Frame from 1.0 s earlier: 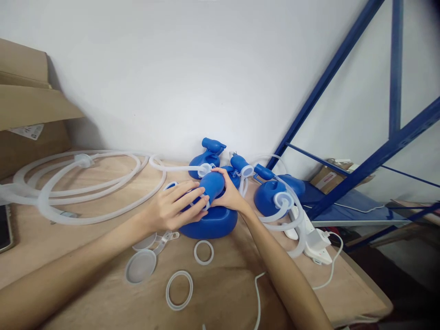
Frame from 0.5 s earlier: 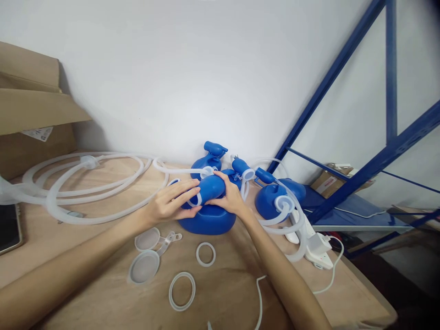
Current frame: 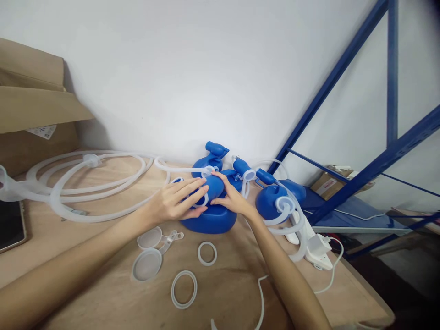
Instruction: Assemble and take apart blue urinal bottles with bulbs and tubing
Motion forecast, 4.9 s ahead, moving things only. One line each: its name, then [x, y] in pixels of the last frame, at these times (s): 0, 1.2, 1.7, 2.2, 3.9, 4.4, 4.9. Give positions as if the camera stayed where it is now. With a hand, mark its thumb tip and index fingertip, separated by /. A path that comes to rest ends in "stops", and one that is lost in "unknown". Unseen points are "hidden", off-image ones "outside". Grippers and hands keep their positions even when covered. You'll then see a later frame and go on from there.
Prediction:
small blue bulb with handle: [213, 188] hidden [200, 210] [247, 174] [204, 206] [191, 211] [177, 206]
clear cap with strap: [150, 237] [150, 237] [150, 237] [147, 235] hidden [141, 231] [101, 190]

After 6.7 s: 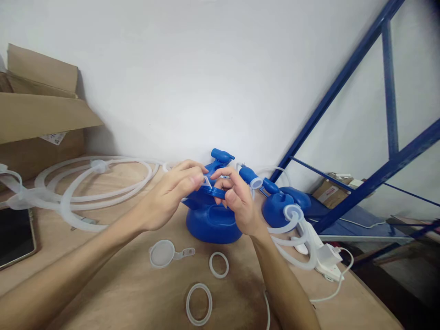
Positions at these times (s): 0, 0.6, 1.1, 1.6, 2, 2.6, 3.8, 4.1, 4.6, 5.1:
small blue bulb with handle: [205, 196] [206, 197] [211, 196] [211, 195] [215, 196] [212, 195] [218, 196] [216, 197] [217, 198] [218, 200]
clear cap with strap: [201, 182] [200, 191] [202, 190] [199, 190] [207, 192] [205, 191] [205, 200] [200, 199] [198, 200] [212, 202]
left hand: [206, 179]/[200, 193] [211, 181]/[195, 199] [210, 188]/[211, 193] [209, 194]/[206, 193] [207, 186]/[211, 195] [209, 189]/[212, 187] [205, 199]/[216, 198] [204, 201]/[213, 197] [207, 201]/[219, 197] [210, 201]/[222, 197]
right hand: [223, 192]/[210, 181] [208, 194]/[209, 190] [215, 197]/[224, 191] [209, 204]/[229, 203] [213, 201]/[229, 203] [214, 198]/[227, 201] [213, 206]/[221, 219] [217, 204]/[223, 215] [219, 202]/[227, 216] [216, 205]/[224, 221]

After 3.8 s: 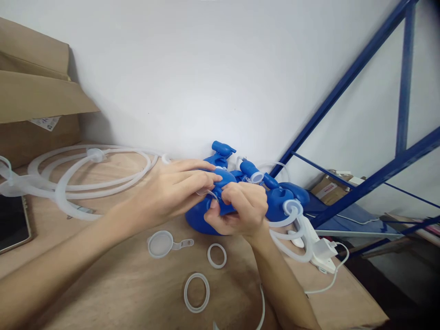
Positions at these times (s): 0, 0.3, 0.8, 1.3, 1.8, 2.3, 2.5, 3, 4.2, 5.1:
clear cap with strap: [206, 192] [201, 190] [199, 192] [214, 194] hidden hidden hidden hidden [225, 194] [201, 192]
left hand: [206, 190]/[218, 190] [205, 193]/[215, 189] [209, 192]/[221, 189] [211, 193]/[224, 189] [204, 190]/[216, 189] [211, 191]/[221, 192] [215, 195]/[225, 197] [207, 192]/[226, 198] [215, 189]/[223, 196] [215, 195]/[230, 194]
right hand: [214, 199]/[223, 212] [219, 196]/[225, 208] [220, 194]/[229, 209] [217, 198]/[226, 214] [216, 195]/[221, 209] [219, 198]/[227, 209] [225, 197]/[233, 206] [223, 197]/[226, 207] [229, 196]/[239, 198] [228, 203]/[242, 203]

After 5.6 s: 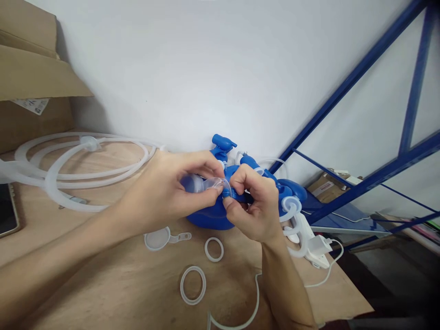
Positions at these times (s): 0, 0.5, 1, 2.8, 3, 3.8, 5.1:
small blue bulb with handle: [221, 191] [221, 192] [181, 160] [149, 191] stops
clear cap with strap: [199, 184] [200, 184] [160, 140] hidden hidden hidden hidden
translucent tube with connector cap: [62, 199] [62, 199] [62, 199] [58, 197] [40, 208] [65, 270] [117, 154]
blue urinal bottle: [213, 215] [213, 215] [213, 215] [215, 205] [216, 206] [217, 205] [218, 211]
left hand: [218, 186]/[223, 180] [206, 201]/[227, 161] [180, 152]/[181, 125] [86, 135]/[78, 133] [92, 128]/[105, 130] [186, 180]/[184, 171] [170, 190]/[192, 190]
right hand: [229, 197]/[245, 201] [232, 175]/[233, 169] [217, 184]/[214, 154] [217, 200]/[212, 182] [218, 200]/[210, 184] [217, 201]/[209, 187] [214, 201]/[209, 191]

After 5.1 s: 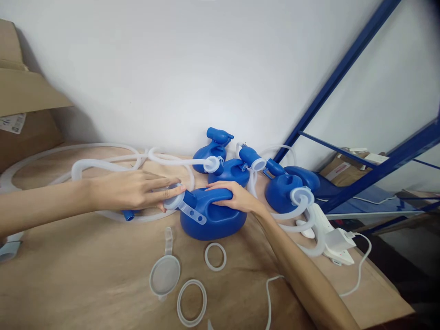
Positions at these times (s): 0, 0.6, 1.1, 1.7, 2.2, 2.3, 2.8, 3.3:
translucent tube with connector cap: [86, 166] [101, 162] [100, 164] [20, 226] [17, 226] [23, 223] [26, 223] [9, 228]
left hand: [157, 198]/[182, 194] [169, 205]/[184, 190] [177, 201]/[178, 182] [185, 186]/[177, 179] [188, 191]/[191, 191] [187, 191]/[192, 193] [190, 191]/[192, 192] [186, 187]/[181, 189]
right hand: [210, 203]/[204, 191] [210, 202]/[205, 191] [207, 201]/[204, 189] [208, 200]/[204, 189] [207, 202]/[190, 197] stops

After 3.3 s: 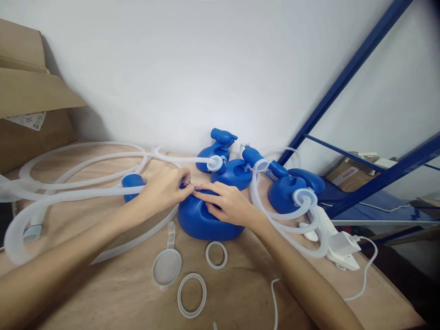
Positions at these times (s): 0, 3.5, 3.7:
translucent tube with connector cap: [31, 211] hidden [123, 249]
blue urinal bottle: [211, 216] [233, 212] [233, 213]
right hand: [207, 201]/[191, 195] [230, 193]/[227, 181] [231, 194]/[227, 180]

